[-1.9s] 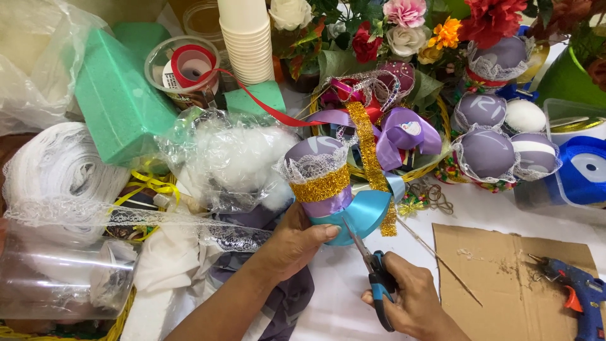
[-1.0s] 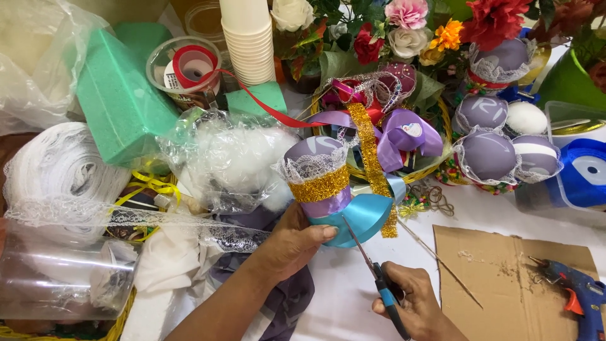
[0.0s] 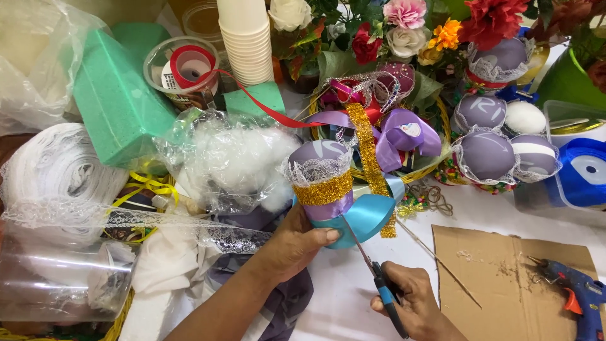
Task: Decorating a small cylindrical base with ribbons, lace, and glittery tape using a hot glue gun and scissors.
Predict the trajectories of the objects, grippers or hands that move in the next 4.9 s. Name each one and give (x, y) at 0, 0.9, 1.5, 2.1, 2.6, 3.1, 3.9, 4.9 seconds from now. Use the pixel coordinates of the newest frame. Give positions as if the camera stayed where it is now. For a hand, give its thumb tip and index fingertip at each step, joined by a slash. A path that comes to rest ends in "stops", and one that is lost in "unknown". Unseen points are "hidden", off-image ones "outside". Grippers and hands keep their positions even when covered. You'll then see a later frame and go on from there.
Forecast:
decorated cup with lace and ribbons: (323, 190) (290, 166) (323, 185) (348, 209) (359, 208) (382, 208) (376, 205) (379, 210)
blue-handled scissors: (377, 275) (432, 260) (377, 266) (395, 284) stops
blue hot glue gun: (578, 284) (578, 284) (578, 284) (578, 284) (578, 284) (575, 284) (568, 318) (465, 303)
left hand: (336, 232)/(342, 193) (305, 202)/(309, 164) (321, 214)/(334, 180) (364, 248)/(371, 213) (376, 247)/(380, 214) (371, 221)/(394, 207) (368, 221)/(387, 209) (373, 229)/(389, 214)
right hand: (367, 295)/(394, 297) (415, 274)/(416, 256) (390, 292)/(398, 262) (380, 250)/(392, 263) (409, 260)/(411, 269) (579, 324)/(597, 316) (554, 340)/(548, 323) (460, 315)/(474, 326)

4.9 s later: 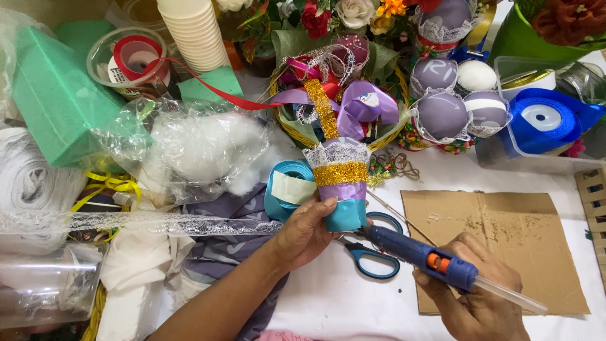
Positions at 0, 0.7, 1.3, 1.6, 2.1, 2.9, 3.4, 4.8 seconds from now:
decorated cup with lace and ribbons: (341, 182) (338, 180) (337, 179) (338, 179) (335, 178) (321, 176) (315, 178) (251, 177)
blue hot glue gun: (424, 257) (416, 253) (432, 245) (425, 244) (426, 249) (532, 221) (538, 233) (538, 233)
light blue ribbon roll: (290, 189) (290, 189) (290, 189) (290, 189) (290, 189) (290, 189) (290, 189) (304, 191)
left hand: (334, 200)/(353, 185) (333, 198)/(346, 176) (339, 202)/(336, 169) (341, 202)/(335, 168) (338, 201)/(335, 168) (318, 204)/(339, 171) (313, 203)/(321, 167) (254, 211)/(251, 171)
right hand: (420, 269)/(435, 277) (413, 264)/(437, 278) (427, 260)/(437, 260) (424, 261)/(438, 264) (422, 266)/(435, 267) (554, 229)/(565, 231) (427, 220)/(430, 203) (323, 201)/(321, 182)

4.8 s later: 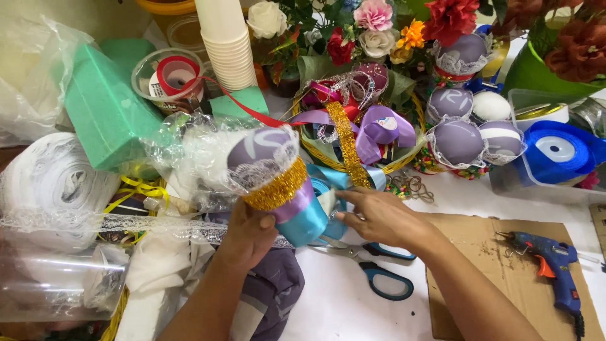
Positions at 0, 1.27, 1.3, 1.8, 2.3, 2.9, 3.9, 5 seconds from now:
decorated cup with lace and ribbons: (278, 187) (317, 191) (316, 190) (303, 181) (298, 178) (349, 204) stops
light blue ribbon roll: (328, 202) (283, 201) stops
left hand: (279, 218)/(279, 181) (324, 208)/(316, 175) (324, 207)/(316, 174) (303, 200)/(305, 173) (298, 197)/(299, 169) (353, 237)/(327, 191) (348, 234)/(329, 187) (135, 190)/(108, 187)
right hand: (341, 214)/(339, 197) (367, 95)/(360, 92) (360, 95)/(352, 92) (369, 16)/(359, 6) (343, 122)/(337, 116) (410, 156)/(402, 145) (387, 147)/(395, 149) (456, 162)/(445, 138)

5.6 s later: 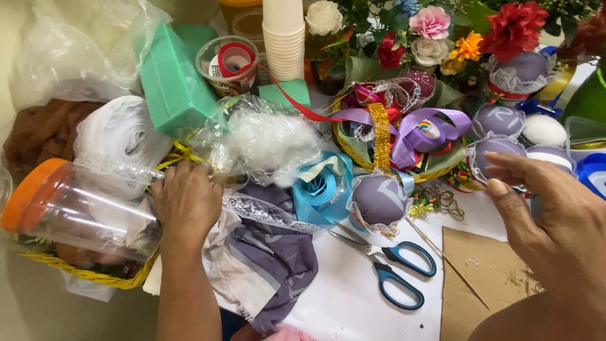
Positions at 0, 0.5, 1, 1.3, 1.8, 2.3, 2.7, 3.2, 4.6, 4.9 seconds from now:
thin yellow ribbon: (182, 156) (189, 143) (163, 95) (145, 97) (107, 170) (194, 204) (188, 203) stops
plastic bag of white cotton: (260, 140) (260, 140) (260, 140) (260, 140) (249, 133) (291, 134) (292, 131) (283, 142) stops
large green foam block: (174, 80) (174, 80) (174, 80) (174, 80) (174, 80) (174, 80) (174, 80) (174, 80) (148, 53) (147, 50)
shiny green ribbon: hidden hidden hidden hidden hidden (221, 103) (226, 85) (231, 68) (209, 107) (209, 107)
left hand: (221, 183)/(209, 172) (187, 150)/(184, 130) (172, 104)/(161, 82) (169, 115)/(154, 85) (122, 183)/(99, 160) (219, 143)/(213, 114) (240, 102)/(236, 103) (230, 74)/(229, 73) (204, 118)/(202, 99) (196, 108)/(199, 98)
right hand: (495, 180)/(491, 153) (490, 182)/(486, 154) (471, 182)/(465, 156) (429, 191)/(430, 165) (246, 170)/(211, 157) (291, 171)/(288, 162) (290, 183)/(283, 163) (262, 142)/(270, 141) (305, 128)/(298, 120) (258, 141)/(247, 140)

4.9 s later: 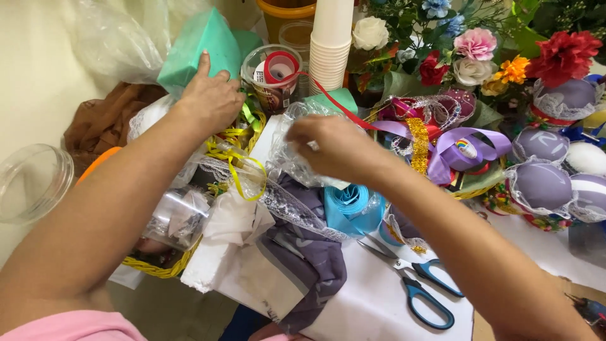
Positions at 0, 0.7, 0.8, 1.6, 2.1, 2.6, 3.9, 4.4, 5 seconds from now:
blue-handled scissors: (410, 276) (410, 276) (410, 276) (410, 276) (410, 276) (410, 276) (418, 280) (448, 311) (391, 309)
thin yellow ribbon: (241, 172) (237, 178) (239, 176) (293, 137) (367, 257) (378, 263) (347, 244) (358, 247) (376, 209)
large green foam block: (199, 52) (191, 48) (195, 47) (207, 60) (204, 64) (209, 65) (205, 72) stops
left hand: (235, 109)/(237, 100) (227, 90)/(227, 92) (228, 90)/(228, 92) (244, 134)/(241, 123) (235, 132)/(248, 131) (235, 131)/(246, 126) (340, 255)/(348, 249) (347, 245)/(353, 243) (374, 213)/(357, 207)
right hand: (297, 144)/(286, 143) (213, 138)/(220, 133) (219, 138)/(224, 136) (320, 146)/(322, 158) outside (451, 332)/(455, 339) (437, 304)/(435, 282) outside/(475, 319) outside/(405, 320)

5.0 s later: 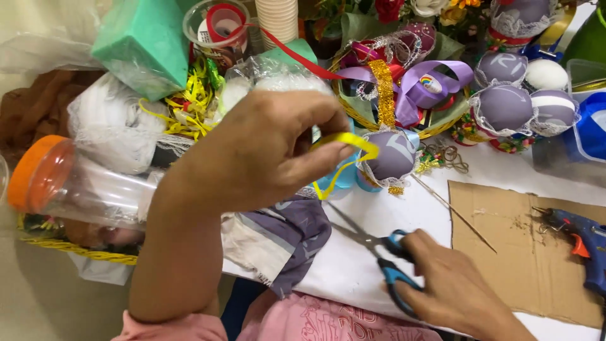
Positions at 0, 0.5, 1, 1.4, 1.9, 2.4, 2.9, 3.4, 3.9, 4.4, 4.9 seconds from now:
blue-handled scissors: (383, 251) (330, 218) (301, 207) (270, 204) (275, 201) (269, 207) (274, 206) (300, 251) (392, 235) (408, 223) (408, 223)
thin yellow ribbon: (352, 144) (415, 153) (451, 173) (456, 172) (460, 171) (463, 170) (463, 166) (474, 152) (504, 145) (453, 165) (373, 224)
left hand: (350, 149)/(332, 146) (400, 135)/(389, 136) (438, 154)/(411, 151) (441, 152)/(418, 156) (445, 153)/(419, 154) (447, 143)/(425, 145) (443, 146)/(425, 143) (470, 137)/(435, 145) (525, 146)/(506, 164) (464, 111)/(456, 118) (371, 190)/(372, 122)
right hand: (392, 284)/(398, 258) (324, 245)/(349, 239) (289, 214)/(313, 218) (265, 185)/(263, 193) (262, 182)/(265, 193) (252, 189)/(258, 201) (257, 186)/(258, 195) (314, 273)/(315, 254) (424, 246)/(414, 226) (479, 221)/(456, 238) (389, 239)/(403, 248)

